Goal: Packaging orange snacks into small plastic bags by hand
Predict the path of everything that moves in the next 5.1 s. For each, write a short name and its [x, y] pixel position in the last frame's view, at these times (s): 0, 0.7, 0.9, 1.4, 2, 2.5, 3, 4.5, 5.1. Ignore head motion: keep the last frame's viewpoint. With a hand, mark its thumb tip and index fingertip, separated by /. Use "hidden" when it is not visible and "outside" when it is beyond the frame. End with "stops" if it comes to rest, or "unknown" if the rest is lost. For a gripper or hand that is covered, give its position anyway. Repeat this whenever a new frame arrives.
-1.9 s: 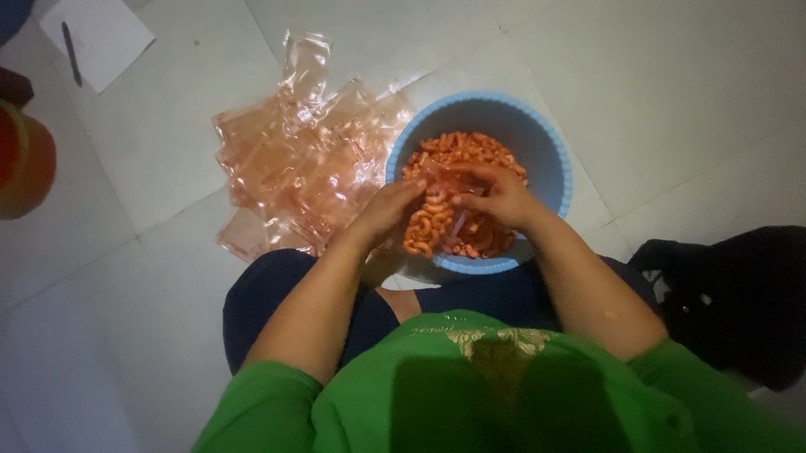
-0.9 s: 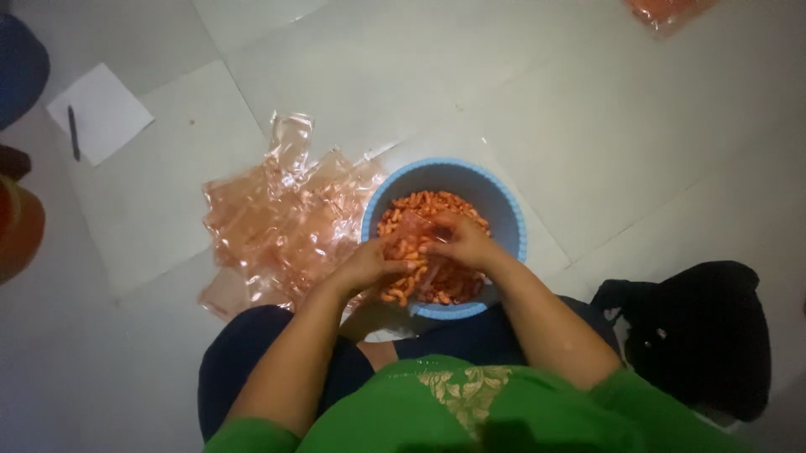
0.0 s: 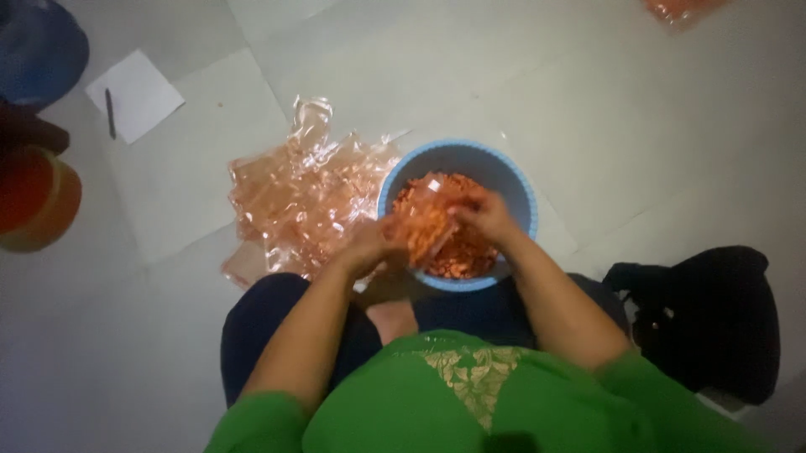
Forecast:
small clear plastic snack bag: [431, 220] [428, 208] [417, 226] [425, 239] [428, 246] [434, 238] [439, 237] stops
left hand: [420, 254]/[416, 223] [412, 221]/[405, 232] [388, 211]/[403, 222] [441, 246]/[425, 237] [436, 211]/[437, 206] [438, 204]/[434, 193] [438, 193]/[435, 195] [435, 200]/[427, 204] [437, 193]/[428, 198]
right hand: [444, 213]/[450, 208] [452, 197]/[460, 185] [433, 208]/[437, 197] [439, 224]/[443, 214] [441, 207]/[446, 211] [437, 203]/[451, 212] [435, 202]/[442, 199] [444, 196]/[453, 196] [434, 204]/[435, 200]

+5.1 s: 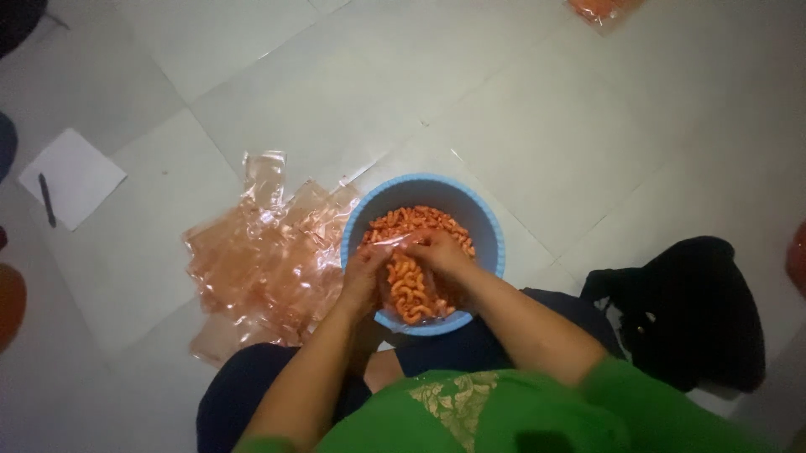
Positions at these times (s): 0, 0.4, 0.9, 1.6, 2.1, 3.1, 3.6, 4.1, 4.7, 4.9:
small clear plastic snack bag: [411, 281] [415, 281] [414, 271] [416, 274] [418, 276] [417, 276] [420, 278] [417, 271] [415, 227] [504, 146]
left hand: [399, 241]/[391, 247] [400, 248]/[390, 256] [395, 241]/[386, 247] [396, 247]/[387, 253] [398, 248]/[392, 249] [405, 248]/[400, 245] [403, 248]/[400, 241] [398, 248]/[392, 250] [374, 227]/[373, 211] [342, 250]/[341, 235]
right hand: [398, 252]/[400, 246] [399, 245]/[401, 241] [412, 232]/[419, 233] [393, 236]/[398, 237] [404, 239]/[409, 236] [408, 237]/[411, 239] [399, 247]/[401, 237] [415, 237]/[419, 234] [446, 235]/[442, 225] [517, 172]/[522, 161]

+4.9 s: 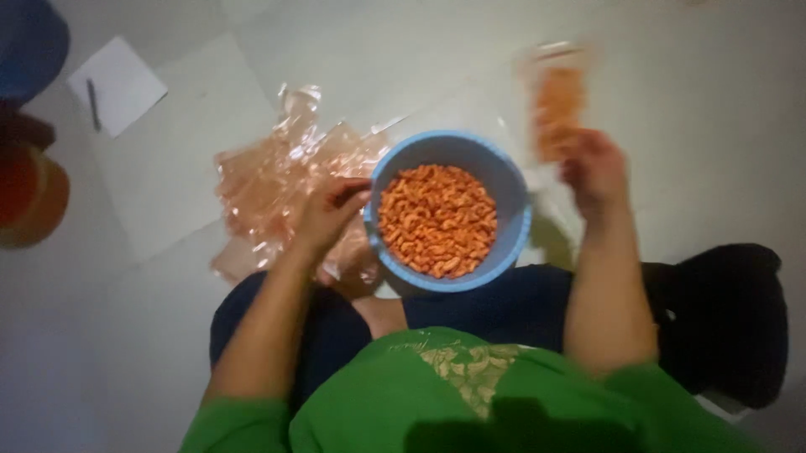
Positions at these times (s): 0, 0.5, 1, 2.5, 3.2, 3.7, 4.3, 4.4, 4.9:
small clear plastic snack bag: [558, 106] [549, 162] [532, 151] stops
small clear plastic snack bag: hidden hidden hidden [366, 203] [413, 210] [453, 176] [450, 172] [449, 173] [453, 162]
pile of empty clear plastic bags: [298, 194] [298, 194] [298, 194] [298, 194] [298, 194] [290, 196] [283, 192] stops
left hand: [368, 195]/[369, 180] [326, 237]/[329, 223] [377, 273]/[378, 257] [317, 218]/[312, 188] [345, 215]/[354, 196] [383, 283]/[385, 249] [366, 241]/[366, 223] [369, 228]/[372, 209] [369, 210]/[374, 188]
right hand: [563, 144]/[571, 133] [568, 179]/[571, 171] [563, 183]/[570, 181] [386, 226]/[421, 181] [433, 210]/[442, 188] [485, 169]/[497, 166] [482, 167]/[499, 163] [480, 161]/[496, 153] [482, 150]/[492, 141]

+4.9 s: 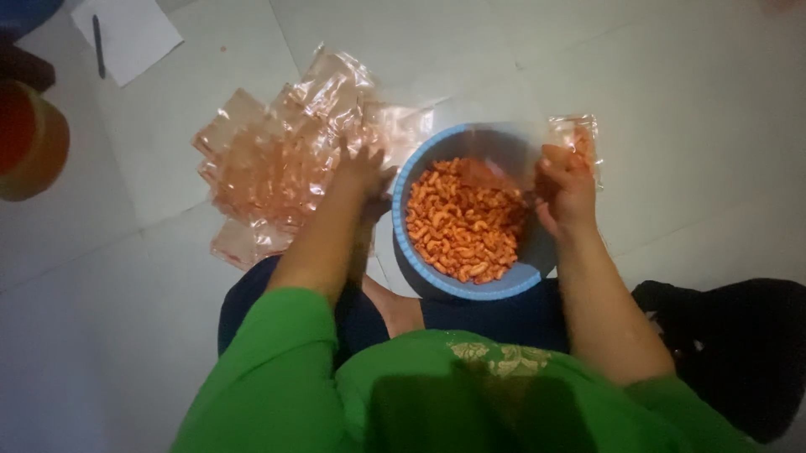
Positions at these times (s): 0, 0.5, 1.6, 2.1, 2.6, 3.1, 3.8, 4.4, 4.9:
small clear plastic snack bag: [502, 157] [498, 167] [409, 222] [429, 232] [440, 237] [458, 220] [403, 209] stops
left hand: [393, 193]/[400, 170] [384, 197]/[372, 200] [362, 175]/[422, 157] [421, 221]/[457, 200] [444, 226]/[471, 213] [434, 239]/[462, 211] [378, 176]/[425, 174] stops
right hand: [538, 147]/[551, 139] [532, 167]/[551, 162] [421, 261]/[414, 277] [441, 241]/[446, 217] [457, 239]/[462, 224] [485, 211]/[493, 203] [512, 176]/[514, 168] [471, 210]/[465, 197] [457, 210]/[459, 179]

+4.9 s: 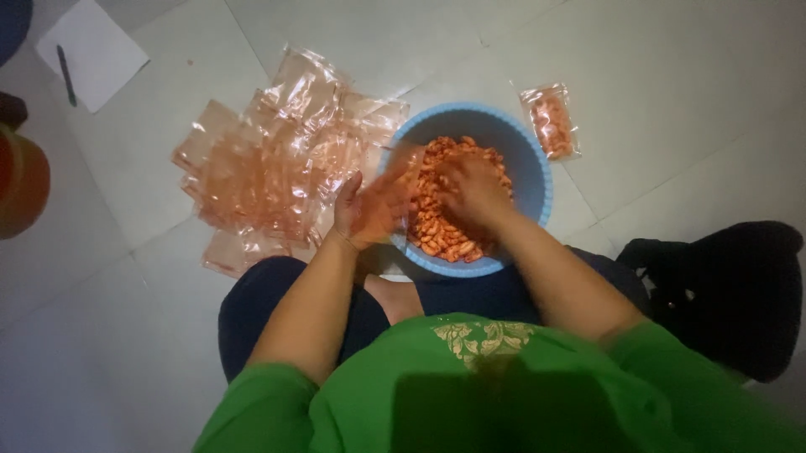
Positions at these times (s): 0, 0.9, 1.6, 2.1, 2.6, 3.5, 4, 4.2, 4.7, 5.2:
small clear plastic snack bag: [385, 198] [386, 197] [389, 194] [393, 197] [399, 195] [415, 194] [420, 194] [422, 197] [419, 199] [422, 171]
left hand: [355, 174]/[404, 167] [355, 174]/[405, 167] [363, 174]/[408, 167] [370, 175]/[411, 172] [380, 169]/[414, 168] [392, 176]/[422, 179] [390, 183]/[426, 190] [397, 183]/[430, 193] [394, 181]/[418, 182] [393, 187]/[402, 170]
right hand: [441, 195]/[439, 164] [433, 230]/[427, 202] [446, 211]/[438, 191] [462, 161]/[464, 146] [466, 155]/[463, 141] [450, 173]/[449, 156] [445, 178]/[444, 163] [444, 185]/[444, 170] [437, 190]/[437, 176] [453, 170]/[451, 153]

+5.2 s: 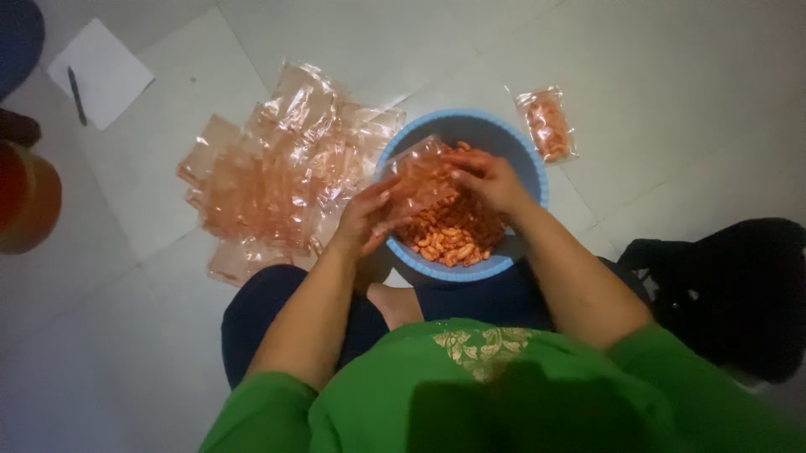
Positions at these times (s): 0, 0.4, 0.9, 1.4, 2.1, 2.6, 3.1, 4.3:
right hand: [448, 175]/[446, 158] [449, 183]/[451, 173] [471, 167]/[471, 159] [445, 236]/[447, 219] [466, 155]/[470, 143] [460, 161]/[456, 152] [459, 167]/[467, 147] [455, 171]/[456, 151]

